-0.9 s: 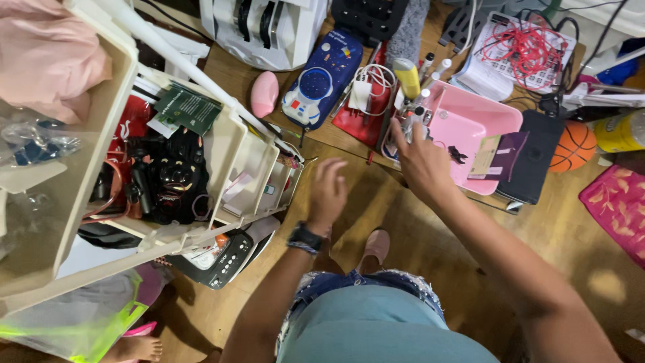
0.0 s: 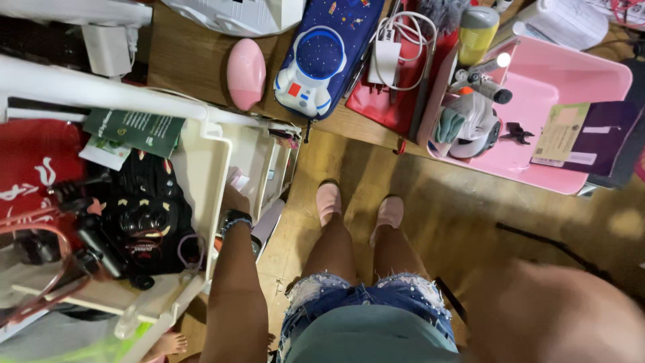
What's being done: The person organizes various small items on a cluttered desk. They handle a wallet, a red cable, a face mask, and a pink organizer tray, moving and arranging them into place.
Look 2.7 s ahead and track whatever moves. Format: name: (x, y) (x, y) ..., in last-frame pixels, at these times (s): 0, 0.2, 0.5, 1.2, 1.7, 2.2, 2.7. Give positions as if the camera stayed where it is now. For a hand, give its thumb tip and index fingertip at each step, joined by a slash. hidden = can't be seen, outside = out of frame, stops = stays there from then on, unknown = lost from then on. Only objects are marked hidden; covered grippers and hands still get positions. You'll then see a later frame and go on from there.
curled white paper receipts: (238, 180) (238, 180) (229, 182) (331, 222) (485, 279) (636, 314) (641, 318)
flat folded white paper: hidden hidden hidden (358, 199) (521, 235) (633, 294) (618, 282)
left hand: (229, 186)/(218, 179) (232, 187)/(221, 180) (229, 191)/(217, 182) (348, 224)/(346, 191) (491, 271)/(506, 221) outside outside/(638, 290)
right hand: outside (382, 243)/(377, 243) (373, 229)/(367, 227) (392, 214)/(379, 208) (531, 242)/(505, 227) (632, 295)/(575, 248) (611, 263)/(573, 237)

